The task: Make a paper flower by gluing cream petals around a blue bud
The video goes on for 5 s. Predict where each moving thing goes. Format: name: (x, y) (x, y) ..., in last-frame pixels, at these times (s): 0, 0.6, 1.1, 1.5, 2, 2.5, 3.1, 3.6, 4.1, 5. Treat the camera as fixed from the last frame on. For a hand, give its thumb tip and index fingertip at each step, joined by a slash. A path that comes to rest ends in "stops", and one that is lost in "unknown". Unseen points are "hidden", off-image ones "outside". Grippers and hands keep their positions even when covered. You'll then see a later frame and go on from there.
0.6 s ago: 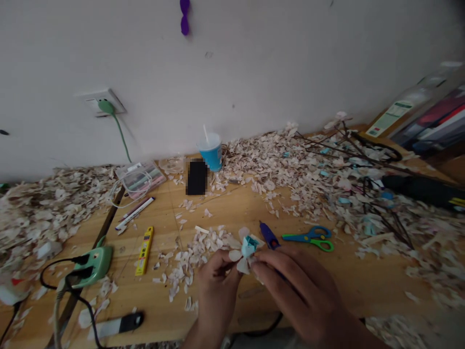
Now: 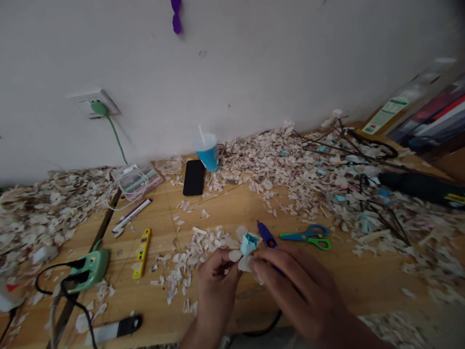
paper flower with blue bud and cream petals: (246, 249) (242, 254) (238, 262) (219, 297) (199, 335) (207, 336) (212, 337) (166, 274) (142, 253) (172, 245)
left hand: (244, 260)/(242, 263) (234, 261)/(235, 269) (232, 261)/(233, 261) (214, 272)/(215, 264) (202, 316)/(204, 302) (204, 303)/(208, 298) (207, 304)/(208, 299) (162, 272)/(160, 274) (150, 268)/(152, 265) (182, 263)/(185, 260)
right hand: (264, 276)/(250, 264) (260, 274)/(244, 262) (268, 277)/(251, 263) (272, 290)/(263, 268) (227, 329)/(221, 298) (226, 309)/(224, 304) (222, 300)/(218, 302) (232, 276)/(229, 271) (213, 255)/(214, 254) (224, 261)/(215, 255)

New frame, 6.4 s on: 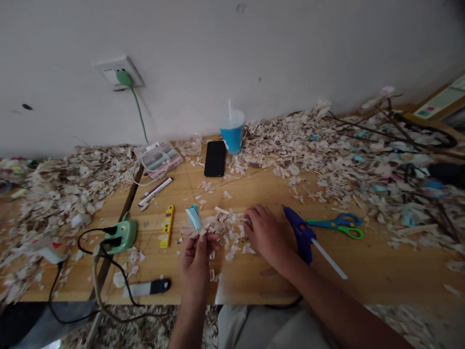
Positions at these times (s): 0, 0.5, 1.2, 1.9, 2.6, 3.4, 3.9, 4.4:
paper flower with blue bud and cream petals: (195, 221) (202, 213) (205, 219) (232, 215) (215, 219) (216, 214) (209, 215) (227, 212)
small cream petal: hidden (245, 214) (243, 222) (256, 223) (267, 226) (265, 227) (265, 230) (252, 256)
left hand: (206, 235)/(209, 236) (211, 227)/(213, 229) (213, 233)/(216, 233) (241, 228)/(242, 229) (231, 229)/(231, 230) (233, 227)/(231, 228) (221, 229)/(222, 230) (239, 226)/(241, 232)
right hand: (247, 222)/(244, 221) (247, 214)/(246, 214) (244, 225)/(244, 224) (260, 221)/(257, 223) (271, 222)/(266, 228) (268, 224)/(266, 222) (268, 235)/(260, 228) (256, 254)/(249, 240)

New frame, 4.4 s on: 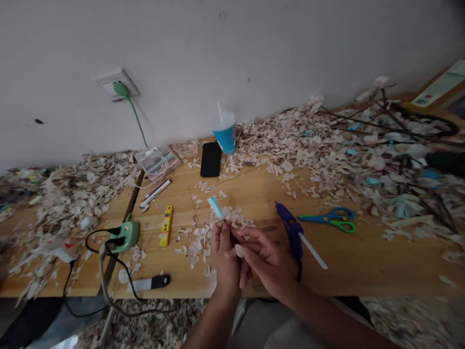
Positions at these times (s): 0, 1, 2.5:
paper flower with blue bud and cream petals: (217, 210) (208, 207) (227, 202)
small cream petal: (239, 250) (253, 246) (247, 248)
left hand: (228, 223)/(231, 229) (216, 217)/(217, 225) (234, 212)/(240, 224)
right hand: (241, 248)/(238, 236) (258, 248)/(257, 237) (250, 243)/(246, 236)

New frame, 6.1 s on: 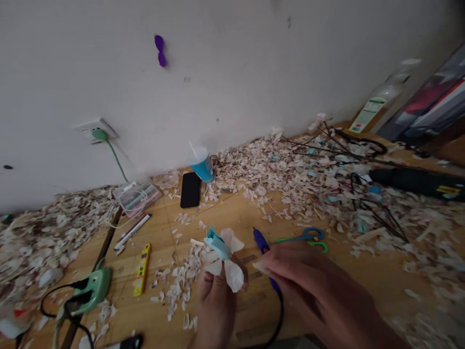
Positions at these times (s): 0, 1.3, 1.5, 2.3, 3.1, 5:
paper flower with blue bud and cream petals: (220, 249) (207, 269) (180, 256) (166, 257) (241, 304) (231, 311)
small cream petal: (259, 266) (216, 281) (234, 241) hidden (231, 227) (231, 227)
left hand: (226, 261)/(237, 280) (211, 272)/(213, 286) (187, 261)/(195, 279) (169, 271)/(178, 284) (223, 282)/(233, 288) (223, 289)/(230, 284)
right hand: (282, 286)/(264, 265) (238, 304)/(216, 287) (239, 247)/(226, 239) (220, 242)/(219, 244) (252, 275)/(249, 279) (234, 275)/(236, 279)

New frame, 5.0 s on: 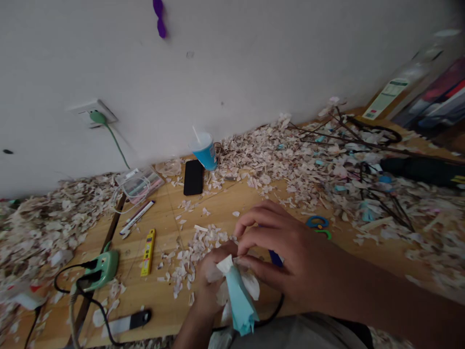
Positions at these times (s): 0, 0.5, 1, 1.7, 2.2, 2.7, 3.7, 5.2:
paper flower with blue bud and cream petals: (238, 291) (242, 290) (246, 287) (248, 288) (248, 296) (239, 277) (243, 265) (239, 238)
left hand: (229, 271)/(235, 267) (240, 266)/(236, 278) (243, 266)/(240, 272) (245, 261)/(243, 272) (245, 270)/(245, 282) (232, 259)/(238, 254) (241, 252)/(243, 259) (239, 236)/(236, 236)
right hand: (242, 258)/(244, 262) (241, 258)/(241, 263) (243, 254)/(244, 264) (243, 256)/(243, 262) (249, 259)/(246, 263) (262, 234)/(253, 224) (258, 252)/(252, 253) (266, 249)/(257, 239)

